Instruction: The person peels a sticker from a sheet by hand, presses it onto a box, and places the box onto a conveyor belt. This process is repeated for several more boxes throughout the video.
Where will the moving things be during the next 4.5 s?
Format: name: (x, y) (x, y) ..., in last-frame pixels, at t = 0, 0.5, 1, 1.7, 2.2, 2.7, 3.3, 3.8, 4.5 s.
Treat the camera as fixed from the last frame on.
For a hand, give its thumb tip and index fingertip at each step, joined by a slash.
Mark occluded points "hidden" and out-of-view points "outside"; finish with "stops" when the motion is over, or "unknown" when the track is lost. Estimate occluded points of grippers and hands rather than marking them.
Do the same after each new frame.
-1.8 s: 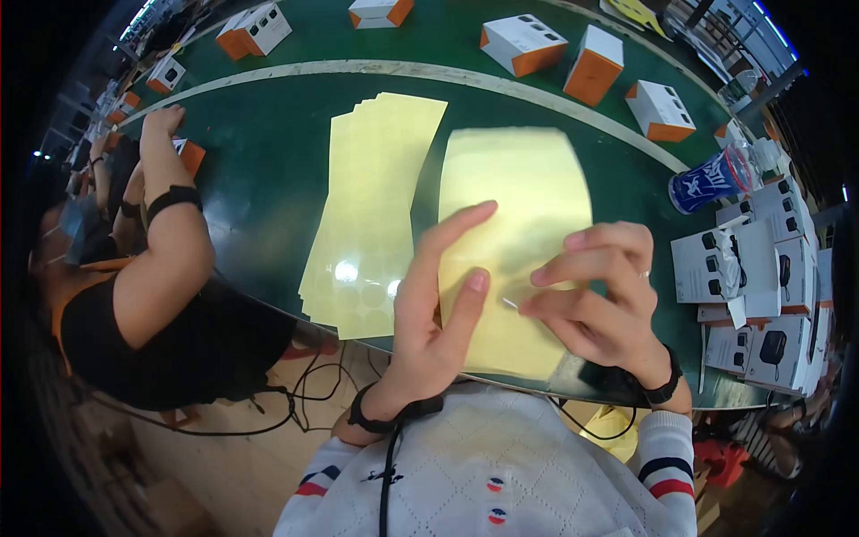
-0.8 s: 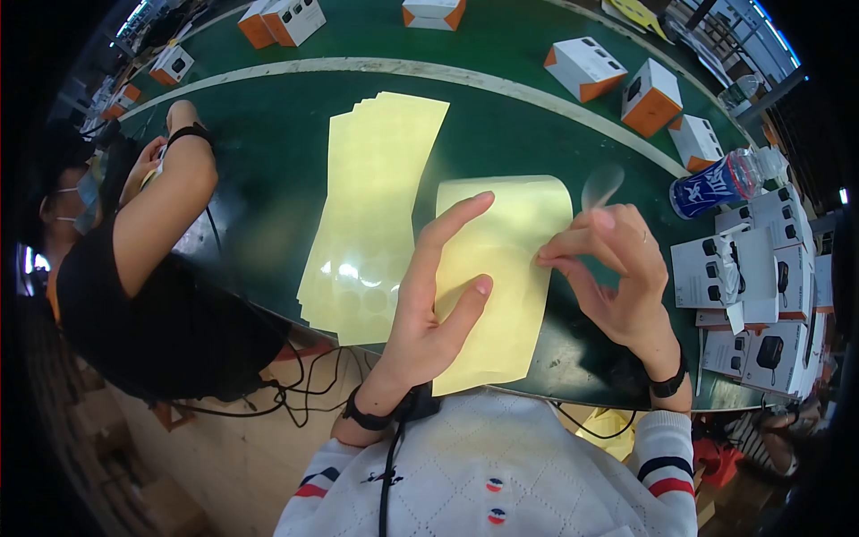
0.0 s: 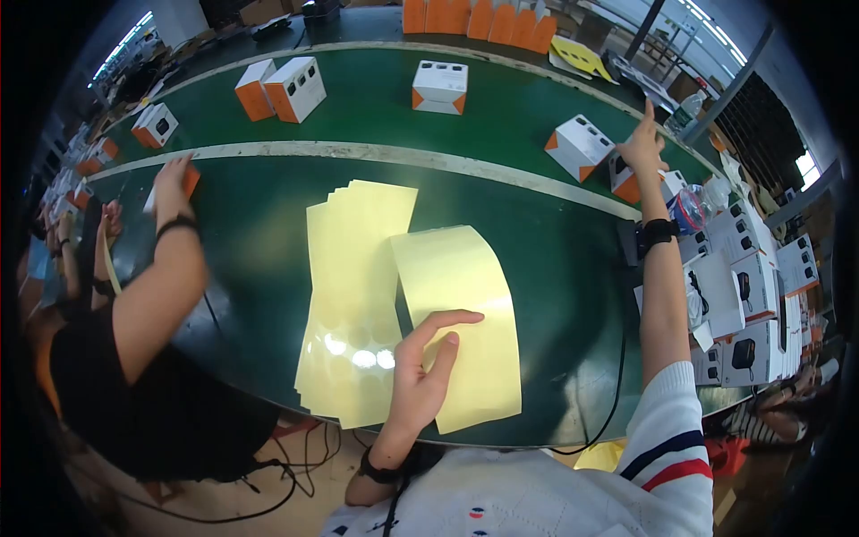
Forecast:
yellow sticker sheet: (463, 326) (449, 313) (494, 339) (526, 360) (512, 348) (508, 341) (499, 329) (493, 317) (446, 303)
white and orange box: (631, 175) (585, 203) (567, 413) (587, 442) (566, 418) (559, 421) (555, 415) (553, 399) (524, 298)
clear round sticker: hidden hidden (648, 334) (618, 228) (667, 202) (626, 204) (562, 239) hidden hidden
left hand: (458, 334)/(477, 320) (445, 318)/(454, 284) (515, 391)/(509, 328) (542, 453)/(537, 339) (531, 432)/(522, 324) (522, 437)/(518, 322) (529, 435)/(518, 330) (527, 411)/(499, 311) (457, 336)/(436, 280)
right hand: (623, 145)/(647, 101) (598, 195)/(659, 105) (561, 433)/(586, 384) (580, 375)/(617, 226) (602, 326)/(659, 200) (576, 332)/(630, 196) (568, 376)/(576, 249) (553, 443)/(530, 368) (538, 310)/(552, 171)

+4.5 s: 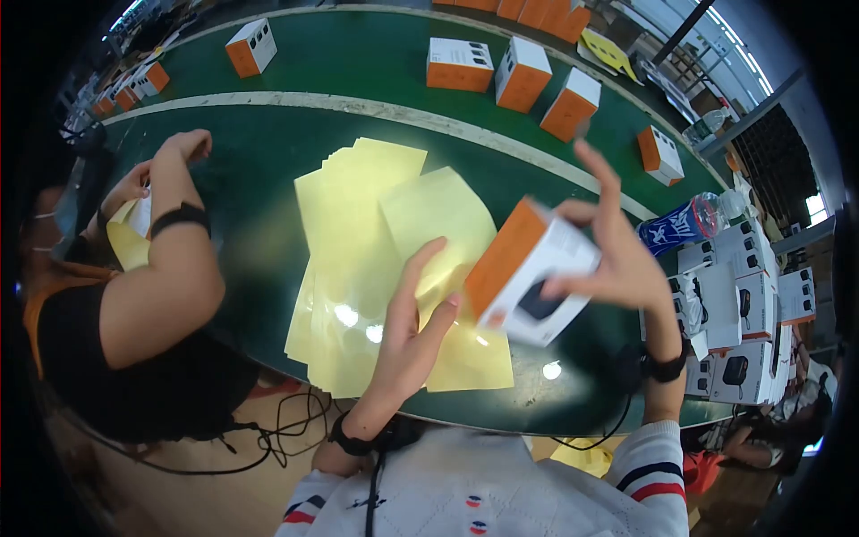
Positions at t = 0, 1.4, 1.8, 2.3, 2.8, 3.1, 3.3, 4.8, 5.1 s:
yellow sticker sheet: (450, 268) (478, 260) (527, 330) (524, 336) (480, 298) (458, 288) (425, 262) (510, 333) (528, 332)
white and orange box: (533, 273) (693, 222) (693, 222) hidden hidden hidden hidden hidden hidden
white and orange box: (522, 74) (557, 368) (598, 428) (584, 425) (541, 385) (518, 374) (484, 357) (676, 195) (676, 195)
left hand: (457, 305)/(442, 243) (529, 369)/(486, 251) (549, 426)/(573, 356) (566, 422)/(563, 331) (535, 383)/(526, 332) (514, 374)/(502, 317) (487, 340)/(458, 283) (501, 328)/(519, 340) (502, 334)/(520, 353)
right hand: (546, 287)/(577, 148) (578, 360)/(558, 288) (599, 405)/(598, 359) (600, 373)/(610, 351) (575, 359)/(582, 347) (553, 345)/(555, 304) (501, 412)/(466, 347) (533, 334)/(527, 319) (554, 357)/(553, 351)

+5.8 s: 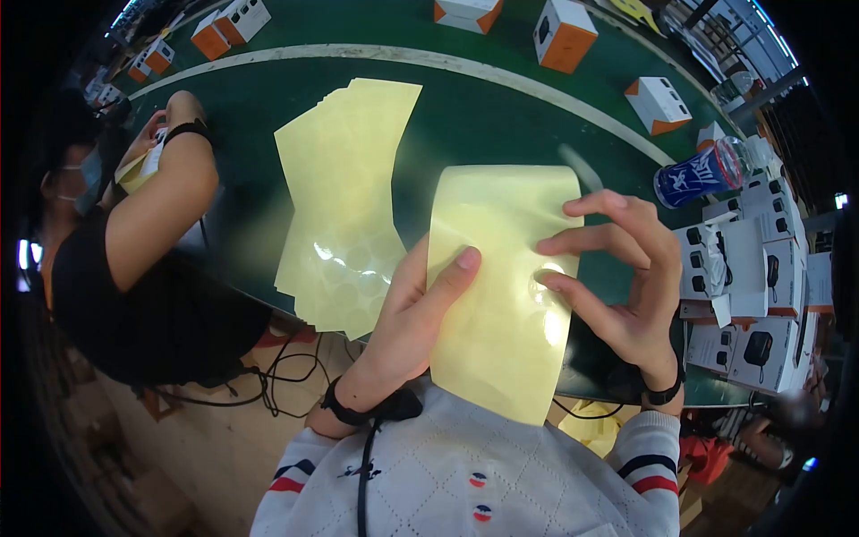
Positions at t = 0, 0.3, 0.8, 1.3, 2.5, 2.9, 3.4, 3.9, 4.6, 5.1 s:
yellow sticker sheet: (502, 289) (490, 281) (466, 229) (417, 217) (437, 174) (425, 176) (404, 161) (389, 205) (432, 239) (449, 249)
white and orange box: (565, 35) (565, 35) (565, 35) (627, 67) (532, 270) (529, 266) (493, 242) (519, 88) (634, 84) (634, 84)
clear round sticker: (580, 168) (545, 191) hidden hidden hidden hidden hidden hidden hidden hidden
left hand: (470, 246)/(491, 221) (460, 242)/(480, 217) (424, 212)/(447, 187) (376, 205)/(360, 168) (523, 289)/(495, 208) (517, 276)/(487, 202) (488, 256)/(457, 193) (374, 219)/(368, 174) (423, 237)/(328, 175) (477, 269)/(466, 223)
right hand: (553, 281)/(593, 192) (538, 272)/(546, 224) (522, 214)/(592, 142) (635, 63)/(675, 26) (617, 294)/(602, 261) (571, 291)/(576, 261) (496, 344)/(513, 219) (546, 58)/(540, 62) (491, 218)/(495, 171) (522, 272)/(530, 233)

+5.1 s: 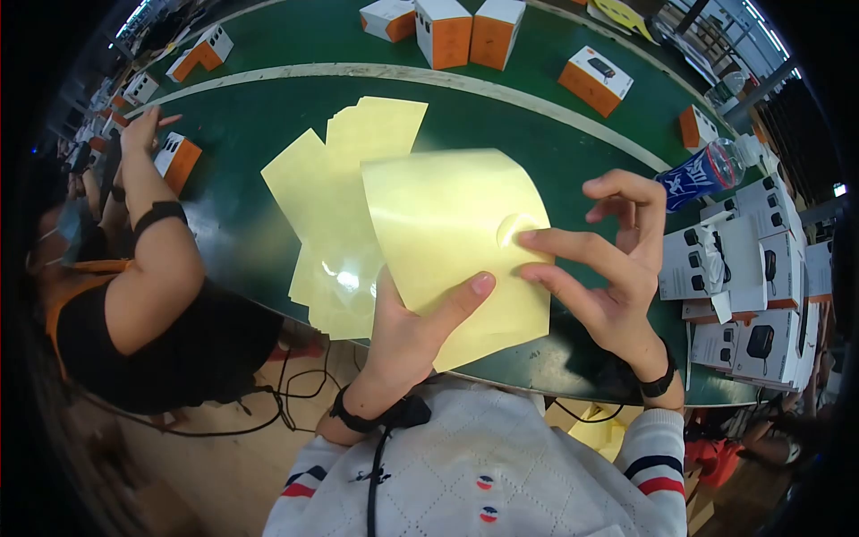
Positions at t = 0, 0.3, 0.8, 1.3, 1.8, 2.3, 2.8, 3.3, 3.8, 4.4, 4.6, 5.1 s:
yellow sticker sheet: (463, 255) (460, 262) (459, 249) (437, 241) (428, 235) (434, 235) (500, 252) (524, 210) (496, 243) (462, 209) (452, 201) (477, 189)
white and orange box: (443, 31) (443, 31) (443, 31) (443, 31) (443, 31) (443, 31) (443, 31) (443, 31) (443, 31) (676, 132) (658, 100) (516, 319)
left hand: (489, 272)/(477, 231) (498, 295)/(487, 249) (494, 296)/(486, 255) (475, 279)/(468, 247) (464, 276)/(458, 241) (460, 271)/(457, 236) (478, 275)/(480, 229) (477, 269)/(468, 294) (445, 237)/(456, 264) (428, 236)/(436, 233) (416, 229)/(409, 186) (476, 302)/(459, 208)
right hand: (530, 274)/(536, 238) (535, 279)/(530, 254) (539, 268)/(533, 251) (510, 266)/(511, 241) (501, 254)/(495, 235) (499, 254)/(497, 227) (494, 242)/(485, 214) (530, 287)/(513, 260) (552, 176)/(560, 165) (681, 114)/(684, 68) (660, 103)/(643, 40) (541, 352)/(492, 218)

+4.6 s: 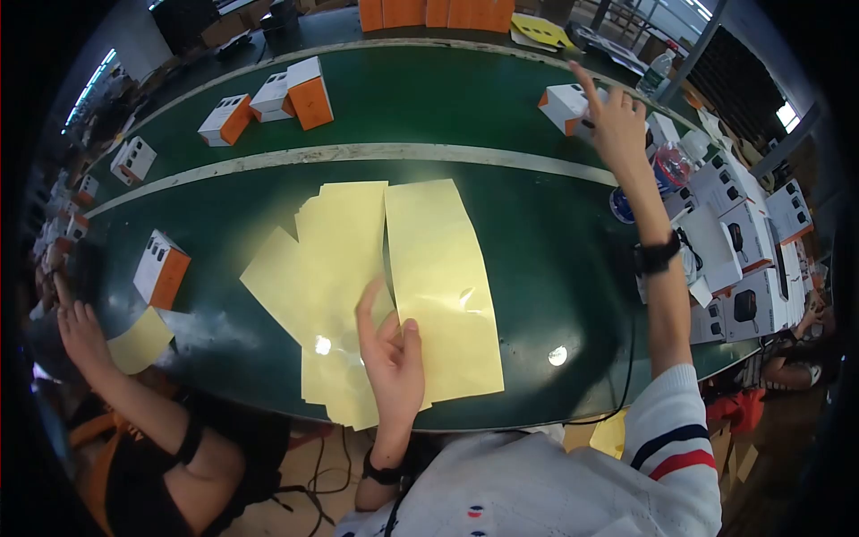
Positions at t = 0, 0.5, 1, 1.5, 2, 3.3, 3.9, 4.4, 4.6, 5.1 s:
yellow sticker sheet: (443, 289) (456, 267) (474, 271) (548, 329) (536, 321) (512, 263) (421, 288) (413, 294) stops
white and orange box: (601, 124) (528, 382) (513, 375) (528, 410) (520, 392) (511, 366) (490, 180) (639, 175) stops
left hand: (412, 317)/(396, 278) (490, 375)/(450, 292) (508, 391)/(470, 332) (513, 424)/(508, 337) (511, 414)/(491, 315) (509, 374)/(482, 308) (404, 321)/(368, 286) unknown
right hand: (602, 121)/(577, 67) (556, 400)/(493, 311) (592, 390)/(595, 368) (554, 389)/(544, 372) (519, 314)/(518, 311) (535, 376)/(530, 320) (498, 206)/(479, 148) unknown

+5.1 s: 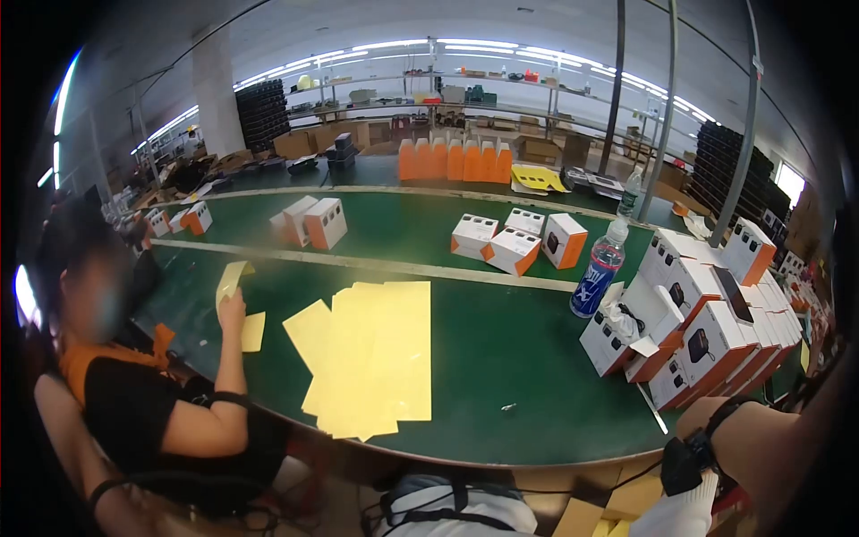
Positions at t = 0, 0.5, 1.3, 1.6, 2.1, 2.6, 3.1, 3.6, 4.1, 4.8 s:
yellow sticker sheet: (400, 349) (400, 349) (403, 344) (400, 341) (461, 275) (473, 315) (477, 342) (487, 321) (469, 342) (415, 342)
left hand: (228, 287)/(230, 287) (232, 276)/(234, 273) (236, 257)/(240, 247) (182, 248)/(180, 217) (352, 308)/(381, 290) (435, 302)/(461, 319) (450, 315)/(477, 331) (440, 311)/(471, 324) (424, 312)/(452, 325) (394, 338)/(409, 325)

